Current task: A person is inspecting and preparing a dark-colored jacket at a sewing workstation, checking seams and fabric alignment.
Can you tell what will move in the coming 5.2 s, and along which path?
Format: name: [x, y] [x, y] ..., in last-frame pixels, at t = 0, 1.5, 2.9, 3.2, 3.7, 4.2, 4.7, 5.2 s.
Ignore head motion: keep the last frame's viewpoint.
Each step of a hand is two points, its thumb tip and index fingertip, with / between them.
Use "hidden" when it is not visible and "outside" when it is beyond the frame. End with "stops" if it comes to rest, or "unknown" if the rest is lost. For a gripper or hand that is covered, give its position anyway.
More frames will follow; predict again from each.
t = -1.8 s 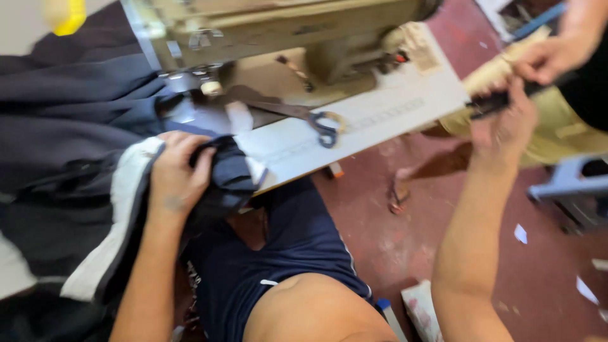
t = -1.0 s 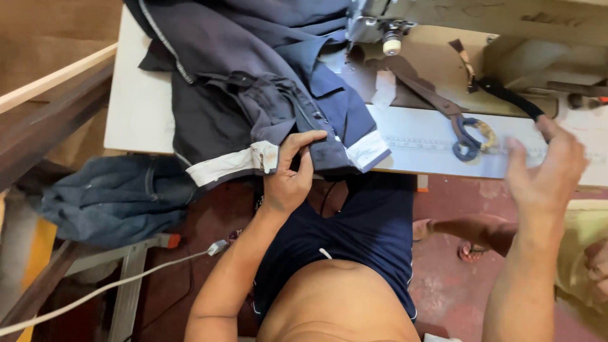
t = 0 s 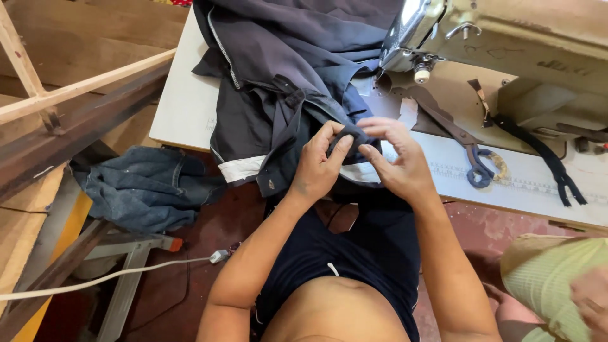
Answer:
dark navy garment with white lining: [293, 85] [292, 89] [288, 94] [290, 94] [293, 94] [288, 94] [288, 92] [283, 101]
left hand: [349, 136]/[350, 139] [339, 131]/[338, 132] [351, 140]/[349, 149] [361, 153]/[356, 146] [361, 155]/[358, 145] [335, 156]/[336, 152] [334, 165]/[332, 157] [320, 163]/[323, 154]
right hand: [362, 144]/[363, 128] [352, 135]/[349, 134] [373, 143]/[373, 148] [368, 146]/[369, 147] [377, 145]/[377, 149] [435, 204]/[432, 200] [407, 198]/[399, 185] [332, 162]/[346, 159]

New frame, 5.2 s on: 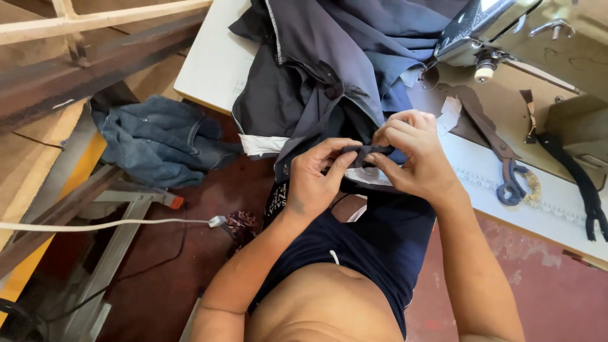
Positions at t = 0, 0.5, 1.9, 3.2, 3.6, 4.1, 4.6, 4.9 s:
left hand: [355, 152]/[360, 142] [335, 141]/[341, 150] [346, 137]/[339, 157] [350, 134]/[349, 132] [348, 142]/[349, 137] [341, 135]/[342, 129] [347, 137]/[343, 119] [355, 137]/[363, 127]
right hand: [365, 152]/[382, 153] [363, 138]/[368, 135] [359, 142]/[364, 149] [360, 137]/[366, 138] [354, 142]/[365, 142] [360, 137]/[365, 140] [373, 131]/[374, 135] [378, 132]/[376, 139]

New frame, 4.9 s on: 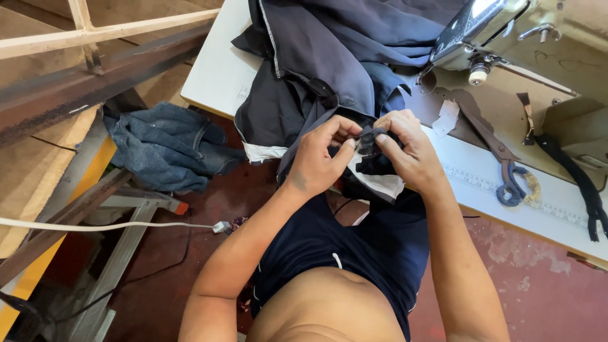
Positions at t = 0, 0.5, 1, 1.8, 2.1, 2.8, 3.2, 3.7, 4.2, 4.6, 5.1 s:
dark navy garment with white lining: [325, 87] [324, 77] [326, 85] [327, 87] [329, 90] [332, 92] [342, 99] [337, 100] [331, 96] stops
left hand: [354, 138]/[362, 129] [347, 137]/[350, 134] [364, 150]/[359, 129] [371, 142]/[370, 150] [377, 141]/[375, 151] [347, 161]/[337, 146] [330, 204]/[297, 167] [291, 192]/[299, 190] [332, 175]/[341, 177] [354, 171]/[363, 175] [356, 172]/[366, 173]
right hand: [377, 134]/[375, 141] [365, 139]/[376, 119] [381, 133]/[385, 125] [381, 143]/[379, 142] [383, 148]/[380, 146] [414, 127]/[408, 128] [420, 117]/[420, 114] [408, 179]/[417, 156] [374, 179]/[357, 172] [385, 180]/[374, 181] [385, 176]/[377, 179]

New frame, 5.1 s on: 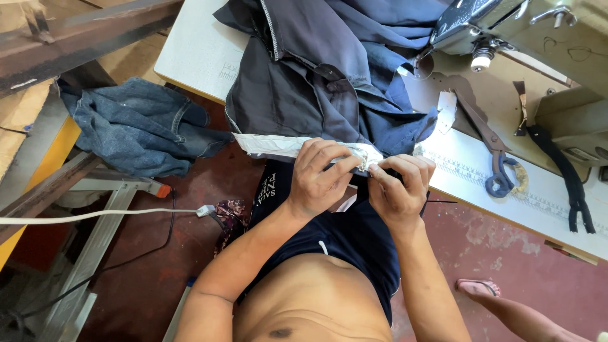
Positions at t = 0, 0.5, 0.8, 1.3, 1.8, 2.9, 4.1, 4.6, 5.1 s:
dark navy garment with white lining: [328, 72] [327, 74] [325, 74] [325, 74] [325, 72] [338, 56] [344, 47] [352, 52] [341, 43]
left hand: [349, 157]/[359, 159] [360, 151]/[358, 146] [358, 150]/[356, 150] [358, 149]/[357, 149] [352, 157]/[359, 163] [390, 118]/[393, 118] [385, 133]/[378, 129] [381, 122]/[381, 118] [377, 128]/[379, 123]
right hand: [379, 163]/[370, 166] [380, 140]/[383, 128] [376, 139]/[377, 128] [375, 139]/[377, 128] [384, 159]/[378, 161] [405, 102]/[401, 97] [397, 125]/[391, 129] [397, 136]/[398, 121] [393, 116]/[395, 117]

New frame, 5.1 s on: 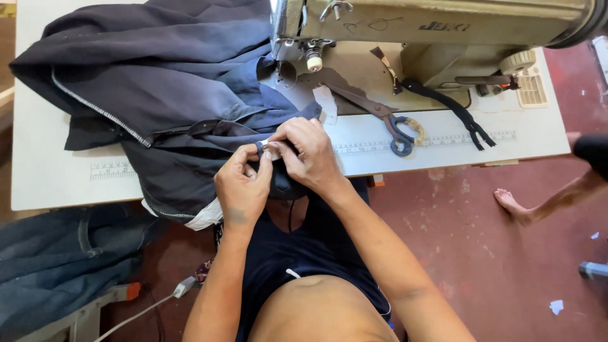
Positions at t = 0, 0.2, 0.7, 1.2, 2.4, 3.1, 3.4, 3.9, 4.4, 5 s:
dark navy garment with white lining: [181, 103] [186, 106] [190, 111] [191, 111] [189, 111] stops
large tailor's scissors: [376, 109] [376, 109] [376, 109] [376, 109] [324, 165] [315, 162] [315, 160] [315, 162] [313, 162] [318, 164]
left hand: [265, 155]/[265, 149] [268, 155]/[265, 151] [272, 149]/[267, 147] [270, 149]/[267, 147] [267, 152]/[263, 155] [260, 153]/[253, 160] stops
right hand: [268, 141]/[271, 141] [272, 134]/[275, 138] [275, 127]/[279, 132] [344, 106]/[365, 85] [293, 156]/[313, 155] [284, 152]/[306, 150] [284, 156]/[306, 153] [286, 157]/[308, 153] [284, 156]/[306, 152] [287, 150]/[304, 151]

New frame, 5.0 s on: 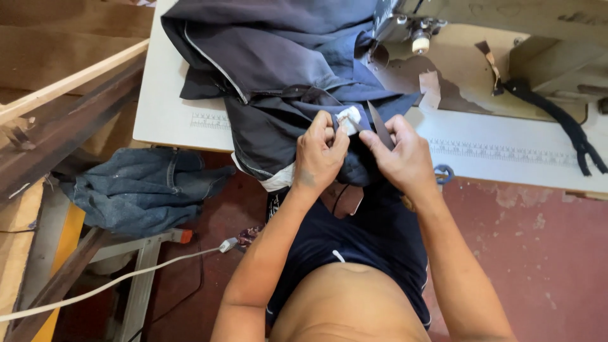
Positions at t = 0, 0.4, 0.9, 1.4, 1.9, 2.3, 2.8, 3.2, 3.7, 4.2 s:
large tailor's scissors: [393, 154] [382, 163] [387, 159] [376, 163] [374, 170] [379, 164] [368, 167] [362, 167] [378, 162] [378, 161]
left hand: [341, 131]/[334, 137] [346, 129]/[344, 136] [348, 123]/[347, 134] [343, 123]/[346, 132] [348, 122]/[352, 133] [340, 126]/[339, 140] stops
right hand: [365, 133]/[382, 138] [362, 139]/[370, 149] [362, 140]/[373, 150] [357, 139]/[362, 150] [361, 139]/[361, 153] [352, 141]/[367, 150] [350, 139]/[357, 149] [352, 139]/[352, 149] [355, 140]/[366, 147] [351, 146]/[369, 149]

